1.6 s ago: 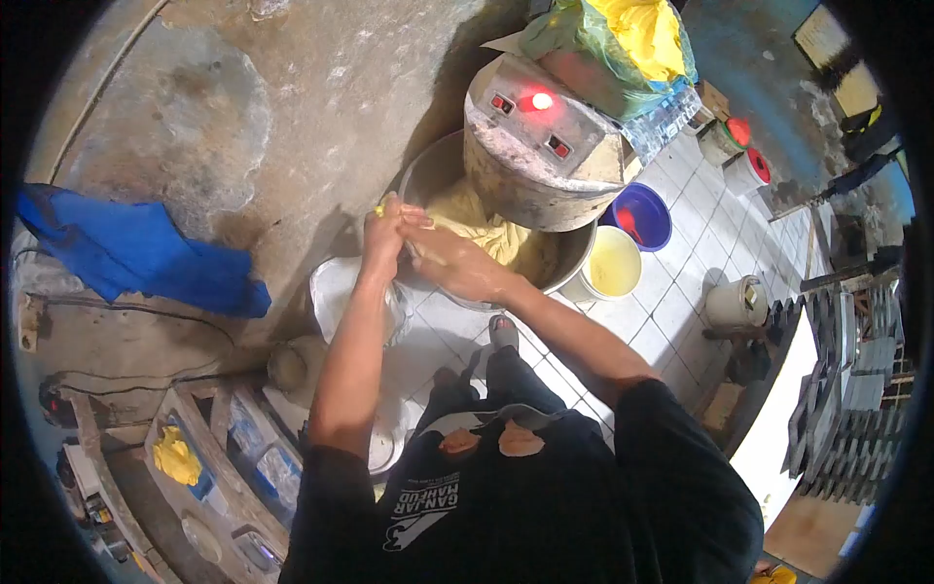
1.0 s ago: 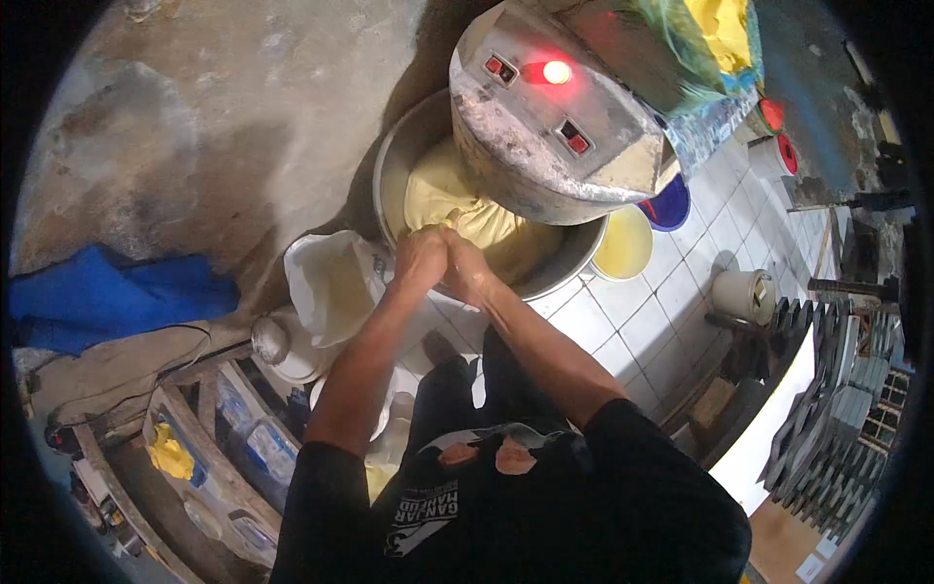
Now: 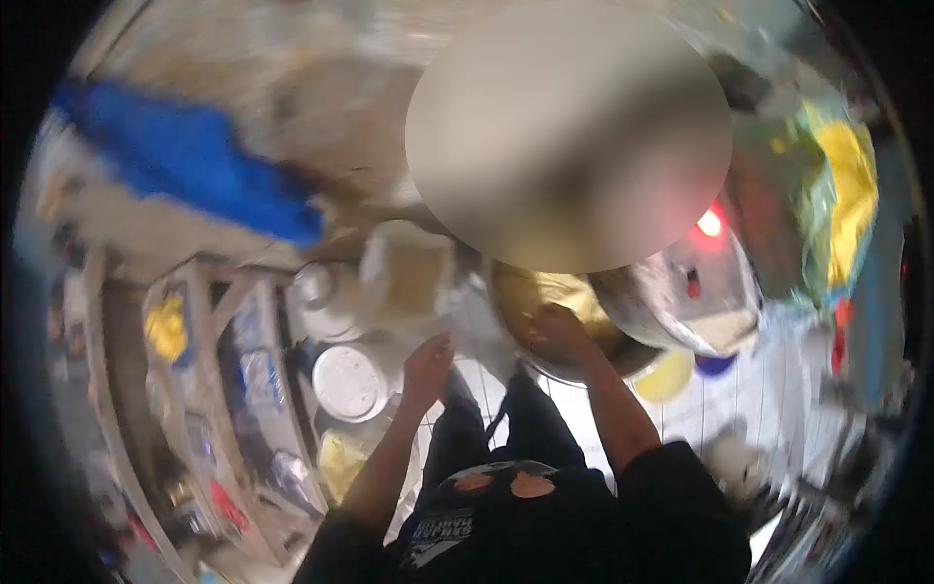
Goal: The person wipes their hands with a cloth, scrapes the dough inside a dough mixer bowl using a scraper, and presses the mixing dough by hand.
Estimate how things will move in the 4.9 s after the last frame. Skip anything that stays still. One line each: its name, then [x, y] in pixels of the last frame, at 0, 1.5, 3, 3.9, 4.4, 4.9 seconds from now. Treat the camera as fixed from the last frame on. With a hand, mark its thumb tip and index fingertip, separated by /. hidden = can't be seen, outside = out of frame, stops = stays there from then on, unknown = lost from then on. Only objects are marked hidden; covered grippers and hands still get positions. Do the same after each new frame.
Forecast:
red checkered cloth: [142, 531] [143, 573] hidden outside outside outside
left hand: [449, 352]/[447, 336] [141, 542]/[138, 543] outside outside outside outside
right hand: [539, 319]/[535, 314] [341, 432]/[339, 417] outside outside outside outside

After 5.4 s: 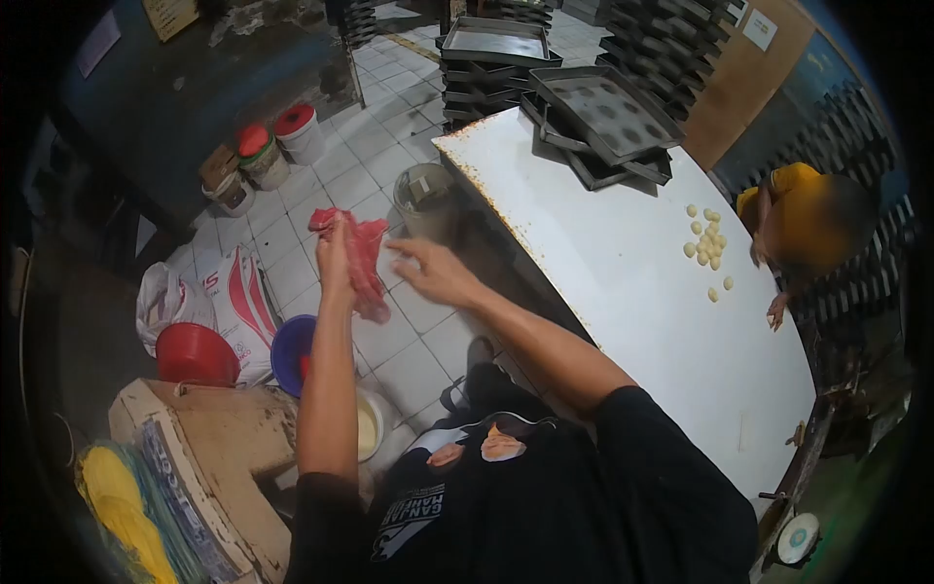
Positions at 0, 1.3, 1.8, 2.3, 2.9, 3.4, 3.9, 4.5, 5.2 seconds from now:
red checkered cloth: [358, 255] [402, 76] [373, 73] [391, 71] [396, 32] [454, 99] [495, 180] [534, 375] [536, 534]
left hand: [339, 214]/[357, 220] [400, 68]/[410, 70] [362, 59]/[369, 61] [370, 35]/[383, 43] [375, 3]/[381, 6] [384, 51]/[404, 44] [387, 120]/[415, 104] [465, 279]/[458, 322] [527, 556]/[531, 560]
right hand: [396, 270]/[390, 250] [390, 75]/[408, 62] [350, 81]/[374, 46] [421, 13]/[429, 23] [370, 5]/[384, 7] [421, 42]/[426, 41] [459, 113]/[463, 120] [497, 321]/[510, 340] [548, 538]/[553, 550]

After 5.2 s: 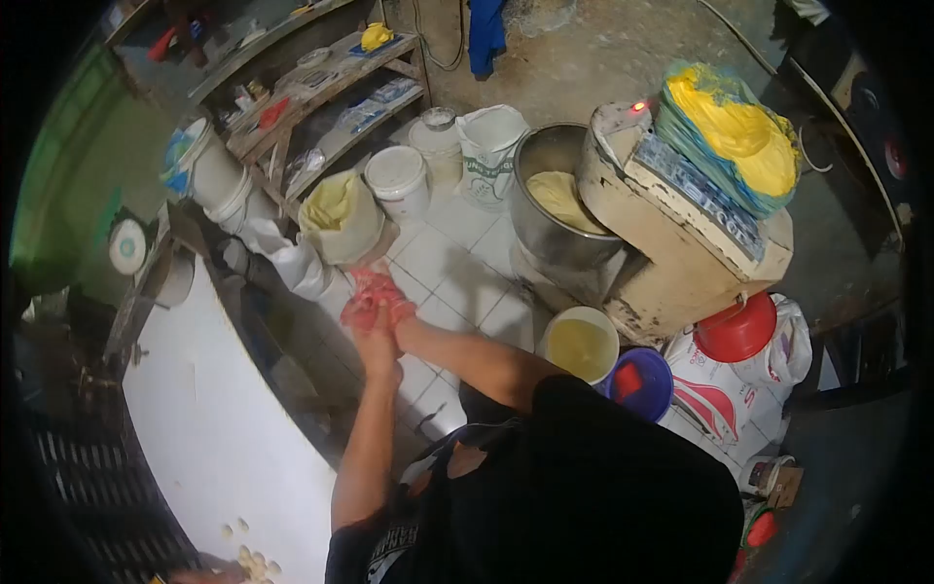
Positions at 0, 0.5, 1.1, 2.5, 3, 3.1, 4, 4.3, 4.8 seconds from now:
red checkered cloth: [375, 301] [269, 258] outside [223, 56] [223, 56] [223, 56] [223, 56] [223, 56] hidden
silver foil packet: hidden hidden [247, 128] [247, 128] [244, 129] [245, 130] [215, 223] [256, 283] [421, 474]
left hand: [379, 302]/[374, 294] [266, 201]/[277, 195] [273, 277]/[280, 282] [306, 265]/[316, 279] [318, 279]/[328, 294] [322, 287]/[331, 300] [227, 203]/[218, 239] [264, 266]/[265, 297] [421, 447]/[438, 473]
right hand: [363, 322]/[355, 308] [290, 225]/[278, 203] outside [276, 121]/[276, 119] [251, 127]/[249, 131] [254, 128]/[252, 131] [222, 210]/[218, 219] [263, 267]/[257, 276] [406, 458]/[398, 468]

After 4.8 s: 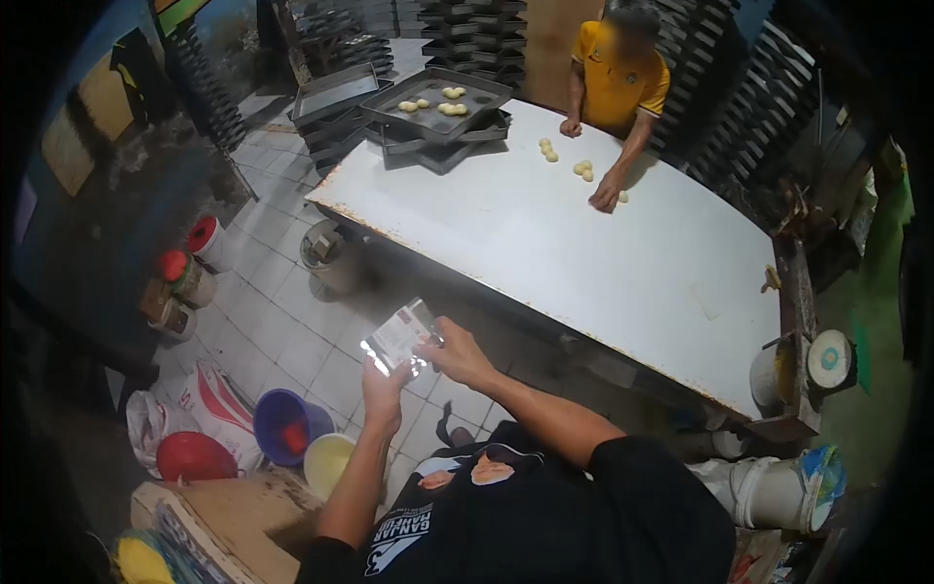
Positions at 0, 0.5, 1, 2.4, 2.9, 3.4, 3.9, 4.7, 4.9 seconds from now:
silver foil packet: [403, 339] [309, 254] [260, 259] hidden hidden hidden hidden hidden hidden
left hand: [409, 363]/[393, 343] [313, 276]/[305, 271] [260, 268]/[254, 270] [316, 195]/[317, 205] [330, 333]/[327, 343] [380, 301]/[370, 312] [404, 292]/[389, 310] [428, 543]/[415, 530] [448, 577]/[441, 557]
right hand: [419, 349]/[431, 337] [319, 252]/[325, 259] [328, 212]/[329, 203] [364, 261]/[373, 263] [420, 403]/[424, 407] [463, 364]/[465, 370] [422, 425]/[426, 427] [443, 530]/[446, 530] [431, 538]/[434, 535]

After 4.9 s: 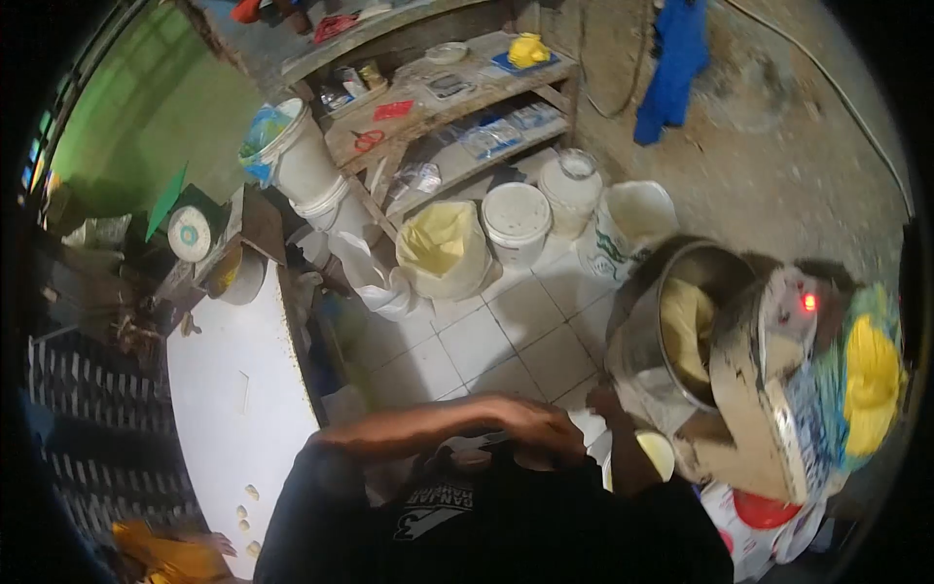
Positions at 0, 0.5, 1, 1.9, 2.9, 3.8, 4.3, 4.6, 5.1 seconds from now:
red plastic dough scraper: [393, 109] [393, 109] [404, 128] [668, 201] [669, 291] [678, 343] [667, 308] [676, 340] [661, 308]
left hand: [572, 450]/[567, 461] [447, 129]/[435, 108] [413, 128]/[410, 116] [651, 183]/[648, 189] [540, 223]/[535, 231] [545, 228]/[538, 235] [536, 237]/[528, 245] [532, 238]/[525, 245] [550, 239]/[545, 244]
right hand: [591, 394]/[587, 393] [592, 388]/[593, 388] [550, 240]/[562, 241] [675, 197]/[670, 199] [672, 278]/[669, 285] [667, 315]/[663, 323] [673, 290]/[670, 298] [668, 314]/[665, 322] [668, 297]/[666, 305]

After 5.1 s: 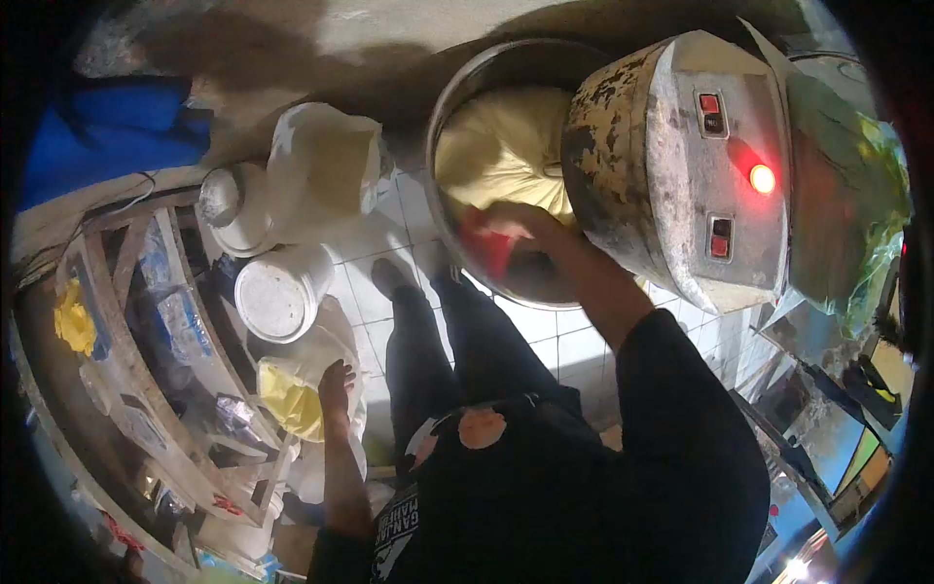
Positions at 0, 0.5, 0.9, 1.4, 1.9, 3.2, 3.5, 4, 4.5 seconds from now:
red plastic dough scraper: [487, 241] [496, 252] [509, 257] [579, 248] [510, 248] [486, 158] [497, 198] [474, 195] [530, 211]
left hand: [341, 368]/[344, 362] [349, 338]/[355, 324] [347, 383]/[349, 380] [338, 359]/[342, 350] [345, 370]/[347, 365] [324, 371]/[328, 364] [324, 386]/[327, 381] [331, 369]/[334, 361] [335, 363]/[338, 356]
right hand: [479, 228]/[485, 226] [480, 244]/[485, 241] [485, 241]/[491, 238] [496, 242]/[502, 244] [492, 246]/[494, 243] [495, 175]/[494, 162] [475, 213]/[477, 204] [473, 205]/[470, 197] [530, 209]/[535, 207]

